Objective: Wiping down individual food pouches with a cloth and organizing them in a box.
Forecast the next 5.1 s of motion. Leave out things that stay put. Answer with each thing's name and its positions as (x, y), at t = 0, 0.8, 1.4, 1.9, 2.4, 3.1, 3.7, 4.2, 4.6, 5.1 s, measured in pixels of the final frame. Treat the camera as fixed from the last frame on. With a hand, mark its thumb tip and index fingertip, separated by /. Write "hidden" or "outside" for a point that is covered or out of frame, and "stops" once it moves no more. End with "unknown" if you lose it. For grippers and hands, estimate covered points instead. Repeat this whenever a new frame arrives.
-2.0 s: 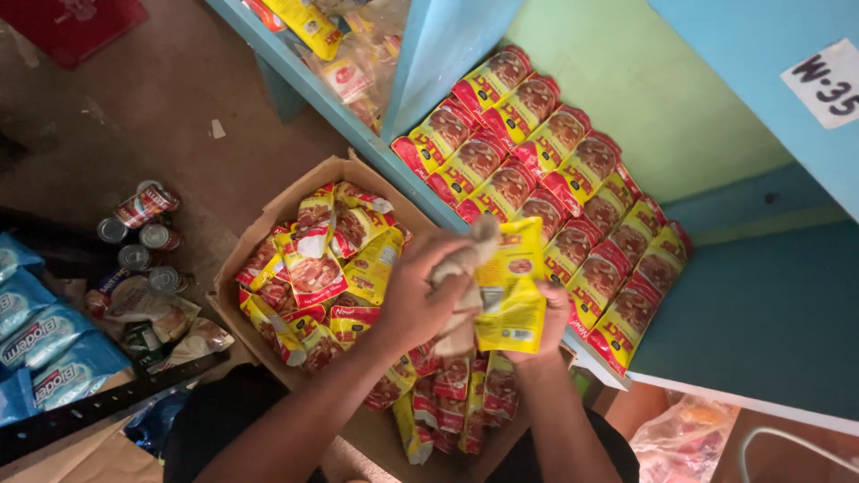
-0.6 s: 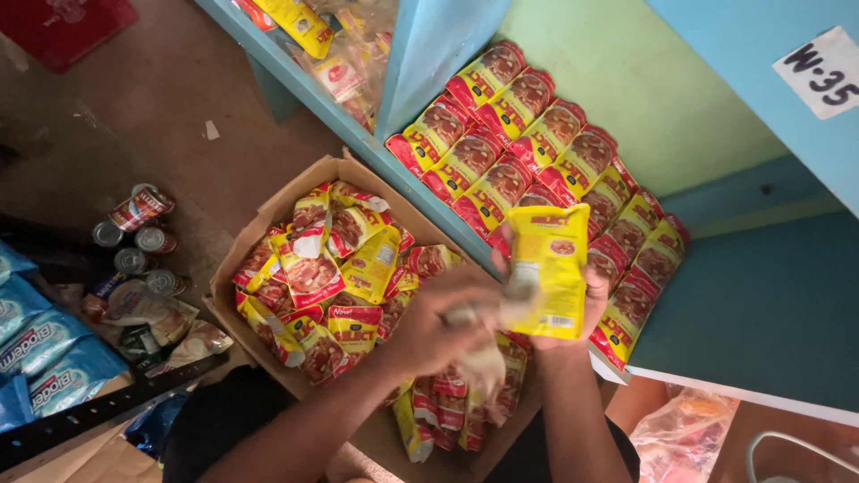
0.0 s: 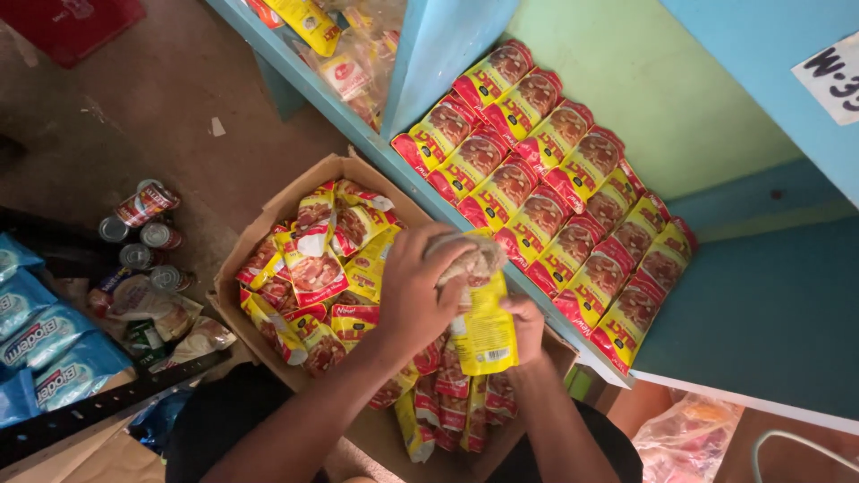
beige wiping cloth: (470, 263) (475, 260) (466, 255) (468, 264) (455, 260) (469, 283) (453, 290) (453, 301) (429, 254) (421, 252)
yellow and red food pouch: (483, 319) (479, 322) (496, 304) (512, 296) (502, 299) (486, 294) (480, 285) (494, 290) (485, 296) (403, 360)
left hand: (461, 272)/(476, 246) (472, 275)/(484, 245) (461, 270)/(476, 241) (468, 270)/(477, 236) (450, 265)/(451, 237) (487, 291)/(472, 261) (473, 297)/(464, 250) (485, 305)/(482, 253) (453, 242)/(436, 207) (441, 243)/(427, 207)
right hand: (505, 306)/(474, 279) (493, 317)/(471, 281) (526, 311)/(498, 276) (548, 295)/(519, 259) (541, 304)/(508, 266) (505, 261)/(487, 239) (490, 265)/(510, 218) (508, 278)/(500, 274) (500, 266)/(495, 262) (424, 361)/(424, 346)

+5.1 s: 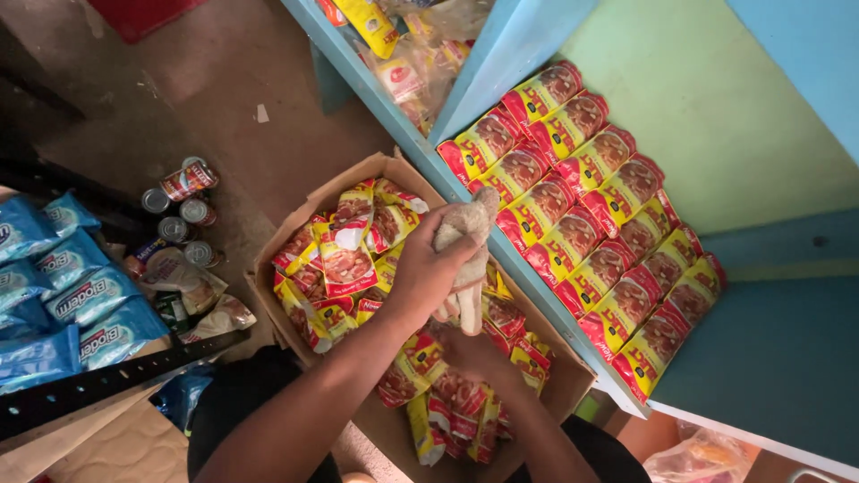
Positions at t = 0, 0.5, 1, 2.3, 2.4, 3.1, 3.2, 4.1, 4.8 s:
beige wiping cloth: (464, 252) (495, 273) (508, 293) (494, 297) (495, 277) (528, 275) (530, 273) (578, 263) (544, 268)
yellow and red food pouch: (427, 357) (446, 364) stops
left hand: (486, 245)/(474, 210) (509, 266)/(503, 215) (490, 289)/(500, 246) (485, 251)/(485, 249) (480, 234)/(477, 232) (463, 270)/(462, 257) (439, 250)/(446, 245) (486, 271)/(505, 268) (489, 277)/(500, 274)
right hand: (442, 363)/(443, 348) (561, 265)/(523, 250) (540, 290)/(540, 273) (539, 306)/(543, 285) (533, 308)/(541, 296) (623, 275)/(626, 265) (626, 275)/(638, 264) (572, 296)/(658, 233) (561, 305)/(566, 242)

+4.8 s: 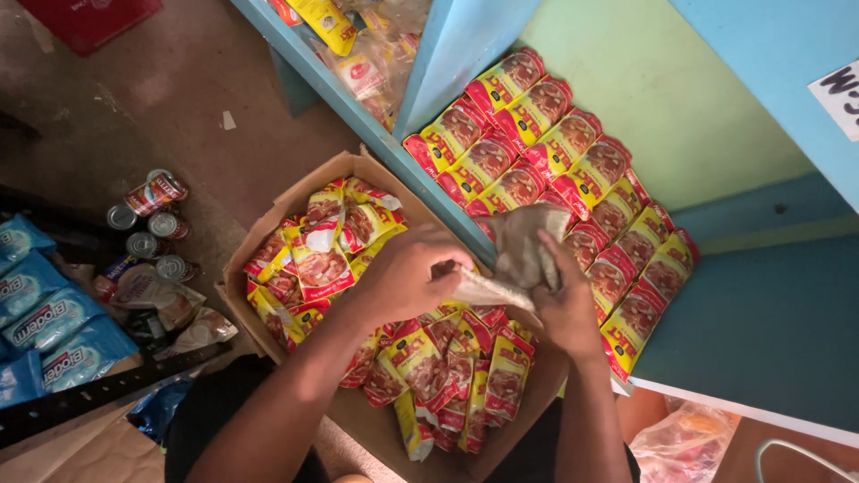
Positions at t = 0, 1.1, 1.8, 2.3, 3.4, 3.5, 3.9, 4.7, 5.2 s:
beige wiping cloth: (517, 258) (475, 283) (457, 275) (482, 260) (505, 278) (503, 289) (459, 245) (441, 238) (408, 215)
left hand: (462, 271)/(472, 267) (446, 251)/(449, 231) (445, 245)/(442, 219) (468, 279)/(484, 253) (504, 306)/(496, 232) (503, 328)/(512, 241) (469, 269)/(458, 216) (453, 245)/(436, 200) (411, 214)/(401, 176)
right hand: (538, 293)/(538, 230) (485, 307)/(494, 268) (492, 304)/(494, 261) (481, 283)/(486, 247) (516, 269)/(517, 259) (501, 289)/(497, 274) (434, 364)/(453, 350) (423, 373)/(426, 345) (445, 337)/(433, 291)

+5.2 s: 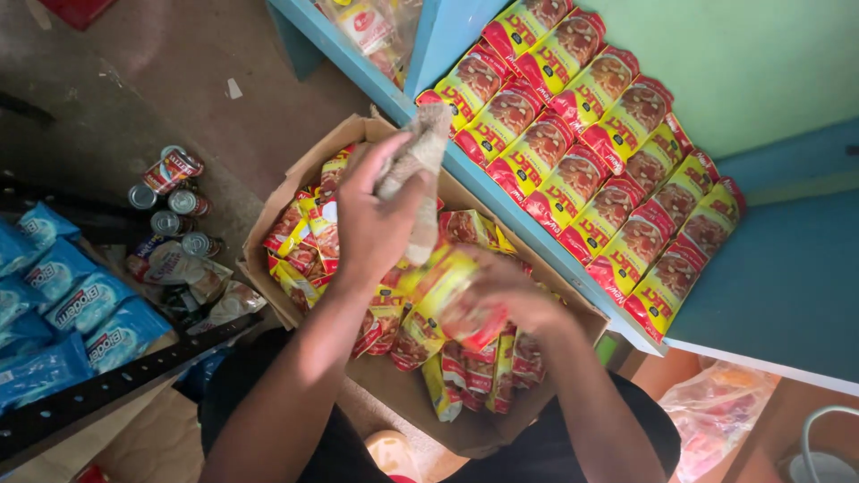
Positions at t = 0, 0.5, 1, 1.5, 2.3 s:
beige wiping cloth: (419, 174) (398, 160) (506, 247) (463, 205) (361, 241)
yellow and red food pouch: (456, 298) (535, 243) (525, 230) (503, 246) (396, 230)
left hand: (422, 174)/(409, 130) (398, 170)/(391, 123) (485, 270)/(525, 236) (453, 214)/(477, 175) (348, 249)/(359, 201)
right hand: (464, 302)/(452, 253) (546, 268)/(532, 228) (529, 267)/(521, 226) (513, 281)/(504, 231) (418, 236)/(384, 230)

